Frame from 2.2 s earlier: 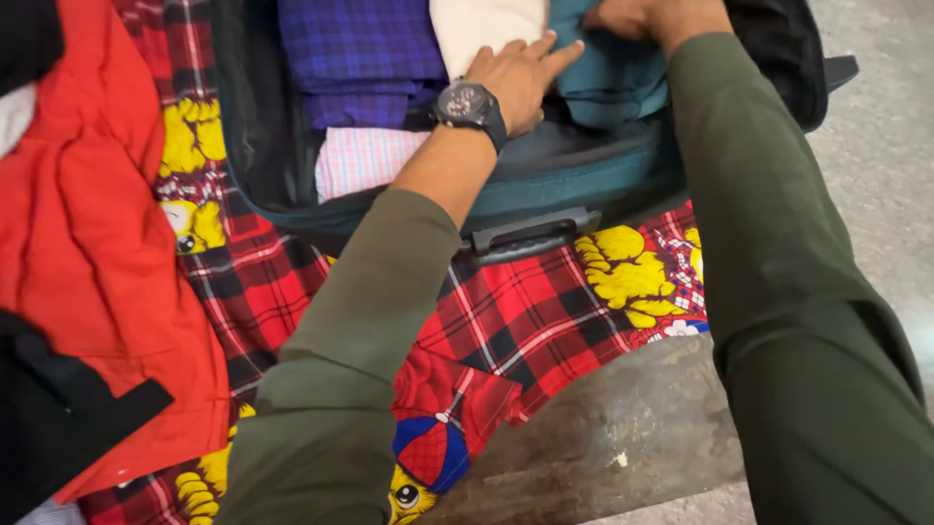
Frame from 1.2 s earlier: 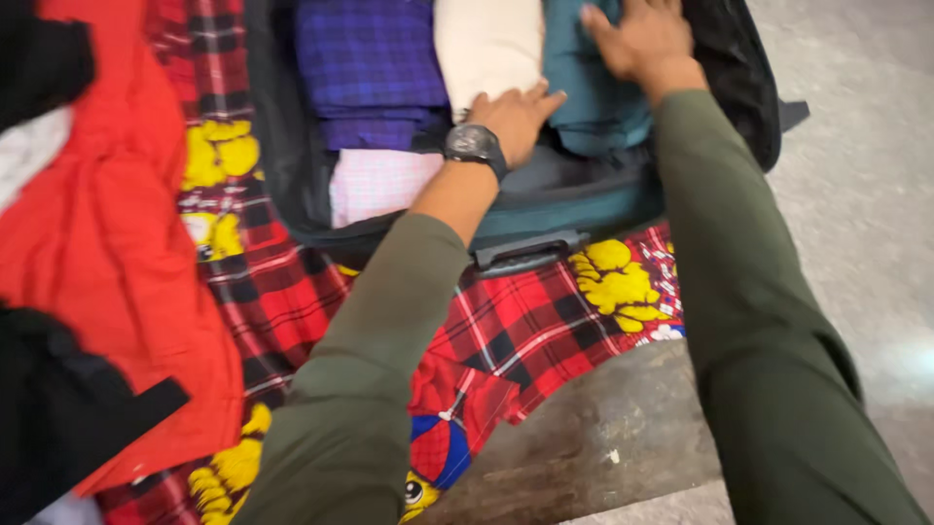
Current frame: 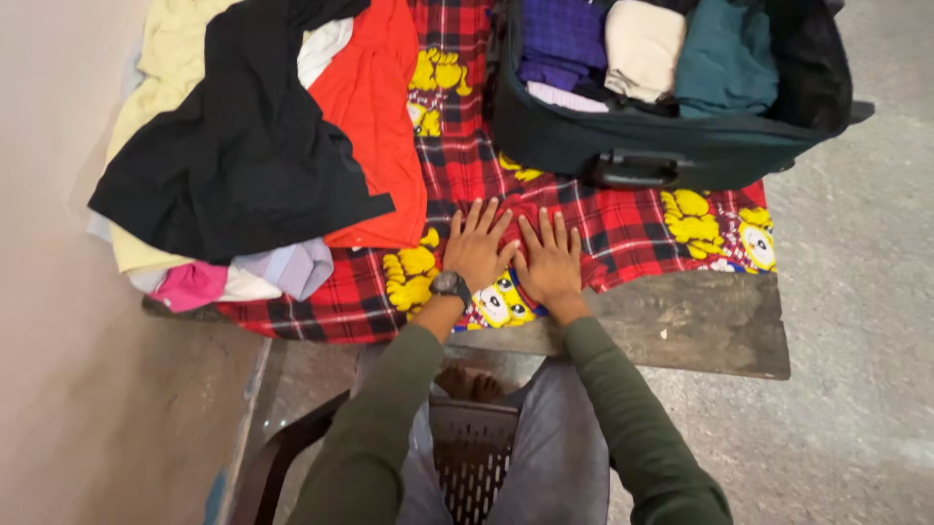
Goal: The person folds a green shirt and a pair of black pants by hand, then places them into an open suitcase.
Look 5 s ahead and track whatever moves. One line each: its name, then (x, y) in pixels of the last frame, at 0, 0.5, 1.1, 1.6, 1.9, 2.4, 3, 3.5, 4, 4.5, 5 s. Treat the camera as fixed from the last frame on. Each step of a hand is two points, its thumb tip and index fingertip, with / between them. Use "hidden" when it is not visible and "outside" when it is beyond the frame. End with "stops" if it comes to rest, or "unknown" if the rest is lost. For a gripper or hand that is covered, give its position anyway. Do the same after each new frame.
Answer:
black pants: (241, 139) (241, 139) (241, 139) (241, 139) (241, 139) (241, 139) (241, 139) (241, 139) (241, 139) (173, 190) (329, 278)
left hand: (515, 245)/(508, 210) (495, 243)/(487, 214) (492, 244)/(486, 216) (491, 253)/(488, 222) (550, 431)/(543, 423) (553, 518)/(548, 514) outside (560, 485)/(558, 489) (421, 262)/(417, 243) (295, 205)/(292, 193) (485, 329)/(480, 305)
right hand: (515, 252)/(523, 215) (499, 255)/(505, 218) (505, 250)/(516, 221) (511, 251)/(520, 229) (538, 270)/(546, 248) (531, 322)/(540, 292) (528, 321)/(537, 288) (528, 320)/(536, 287) (522, 315)/(530, 278) (517, 316)/(524, 280) (503, 330)/(504, 297)

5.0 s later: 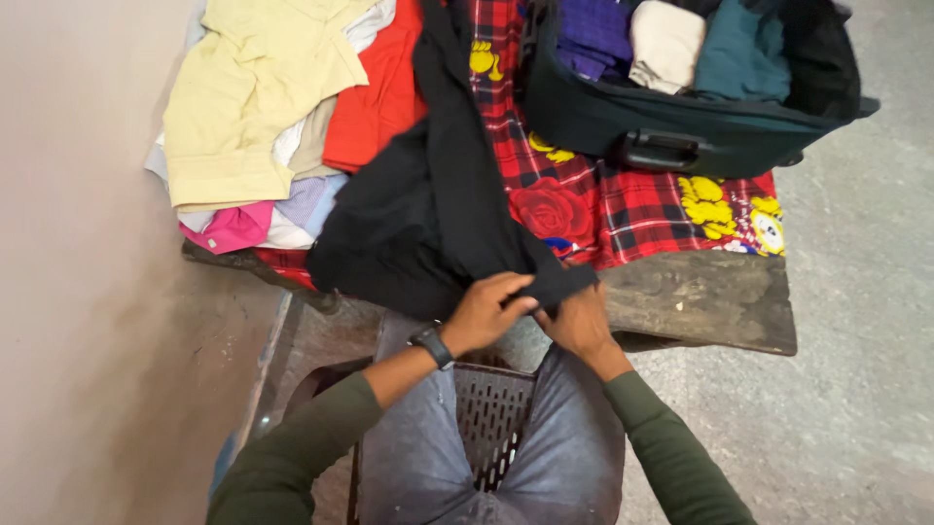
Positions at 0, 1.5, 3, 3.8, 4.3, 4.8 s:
black pants: (430, 197) (462, 188) (575, 255) (596, 240) (580, 247) (574, 257)
left hand: (529, 300)/(527, 279) (470, 244)/(484, 236) (433, 208)/(438, 203) (419, 196)/(386, 183) (459, 221)/(454, 212) (457, 227)/(454, 227)
right hand: (539, 313)/(544, 281) (597, 248)/(574, 249) (725, 258)/(721, 243) (734, 263)/(754, 237) (627, 252)/(630, 224) (643, 240)/(646, 221)

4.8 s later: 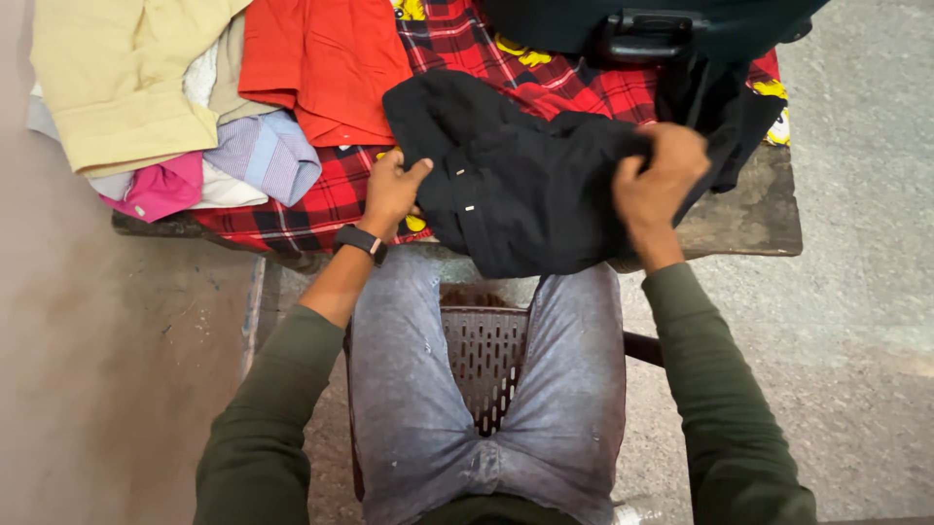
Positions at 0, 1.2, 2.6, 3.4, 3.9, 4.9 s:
black pants: (562, 182) (553, 208) (552, 195) (563, 181) (569, 179) (576, 177)
left hand: (428, 164)/(424, 165) (409, 133)/(414, 140) (433, 156)/(448, 147) (433, 146)/(438, 157) (454, 194)/(458, 169) (476, 184)/(464, 145)
right hand: (636, 157)/(640, 133) (537, 174)/(539, 179) (561, 182)/(567, 174) (506, 219)/(521, 199) (493, 240)/(502, 225) (493, 229)/(501, 193)

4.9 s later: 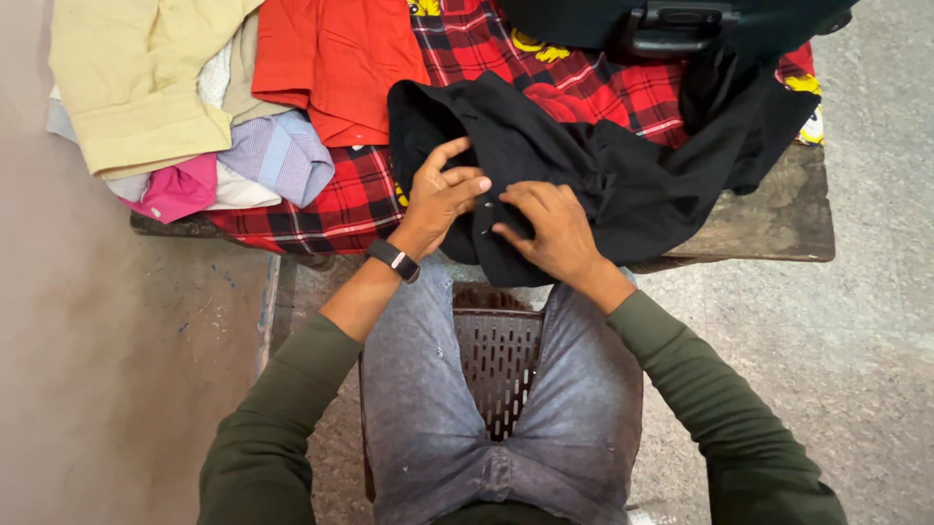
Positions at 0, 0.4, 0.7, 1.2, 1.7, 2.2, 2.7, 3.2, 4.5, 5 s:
left hand: (484, 183)/(471, 144) (489, 194)/(486, 181) (479, 183)/(476, 174) (495, 195)/(490, 178) (499, 199)/(493, 184) (501, 202)/(495, 187) (504, 207)/(492, 190) (496, 188)/(488, 204) (508, 206)/(500, 181) (494, 196)/(488, 189)
right hand: (501, 229)/(509, 193) (510, 210)/(516, 194) (527, 190)/(524, 181) (518, 198)/(517, 187) (512, 202)/(521, 191) (514, 206)/(520, 195) (513, 201)/(522, 191) (506, 209)/(515, 190) (527, 191)/(529, 180) (506, 209)/(512, 195)

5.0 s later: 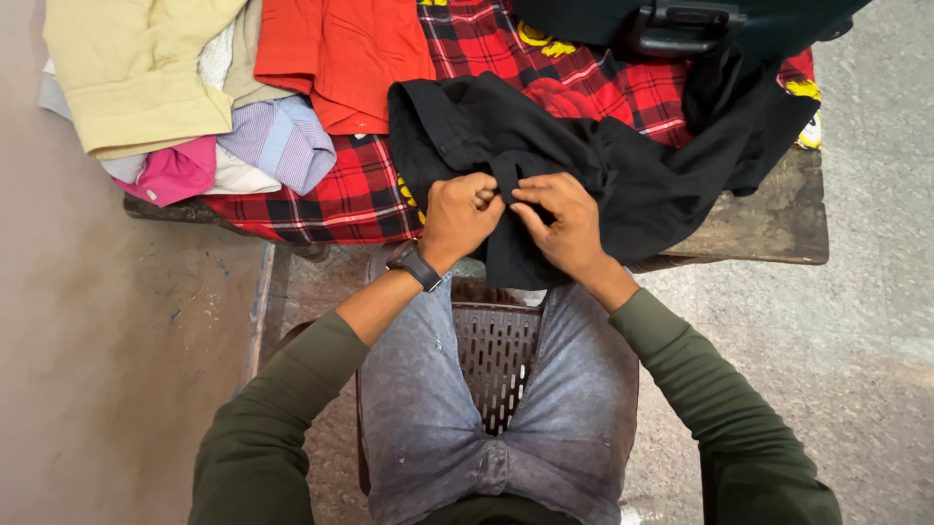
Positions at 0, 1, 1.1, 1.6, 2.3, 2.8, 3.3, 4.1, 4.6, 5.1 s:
left hand: (502, 193)/(496, 185) (488, 206)/(487, 155) (480, 196)/(479, 146) (490, 190)/(495, 161) (504, 202)/(502, 181) (507, 202)/(501, 194) (497, 188)/(499, 164) (507, 192)/(506, 186) (512, 208)/(501, 183) (443, 149)/(447, 144)
right hand: (514, 206)/(521, 192) (506, 216)/(527, 172) (515, 209)/(528, 173) (550, 190)/(546, 181) (546, 195)/(541, 174) (530, 203)/(532, 194) (526, 197)/(522, 191) (532, 186)/(534, 182) (533, 186)/(549, 178) (507, 218)/(506, 197)

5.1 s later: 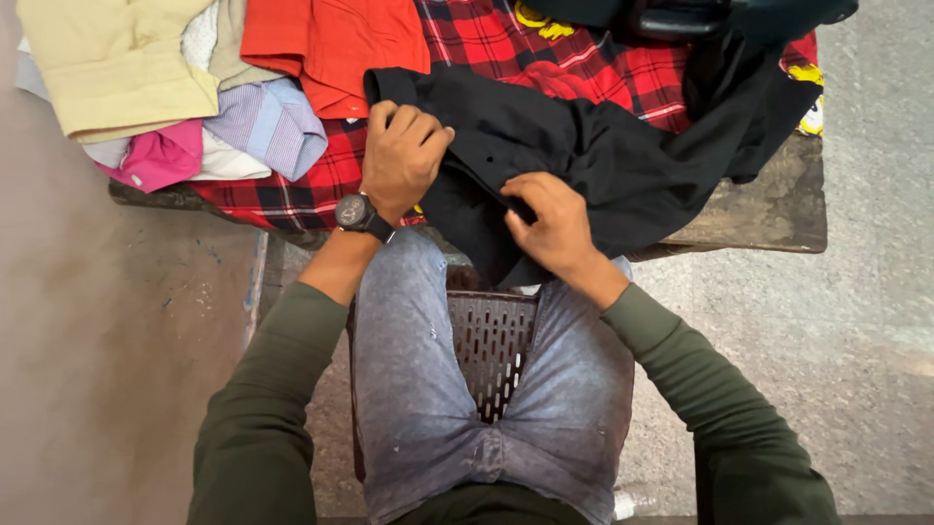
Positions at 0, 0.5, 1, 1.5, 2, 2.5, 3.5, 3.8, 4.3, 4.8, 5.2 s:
black pants: (584, 163) (564, 174) (554, 153) (561, 145) stops
left hand: (444, 138)/(448, 133) (395, 126)/(363, 99) (367, 7)/(345, 10) (413, 145)/(387, 104) (478, 173)/(501, 150) (499, 185)/(504, 155) (507, 168)/(503, 167) (506, 171)/(502, 158) (511, 172)/(503, 168) (503, 170)/(497, 173) (493, 164)/(487, 168)
right hand: (509, 211)/(508, 188) (594, 140)/(602, 126) (624, 163)/(635, 163) (649, 137)/(662, 132) (561, 169)/(562, 126) (531, 172)/(534, 152) (524, 176)/(536, 166) (523, 175)/(535, 165) (522, 178)/(532, 165) (523, 176)/(534, 166) (526, 168)/(530, 165)

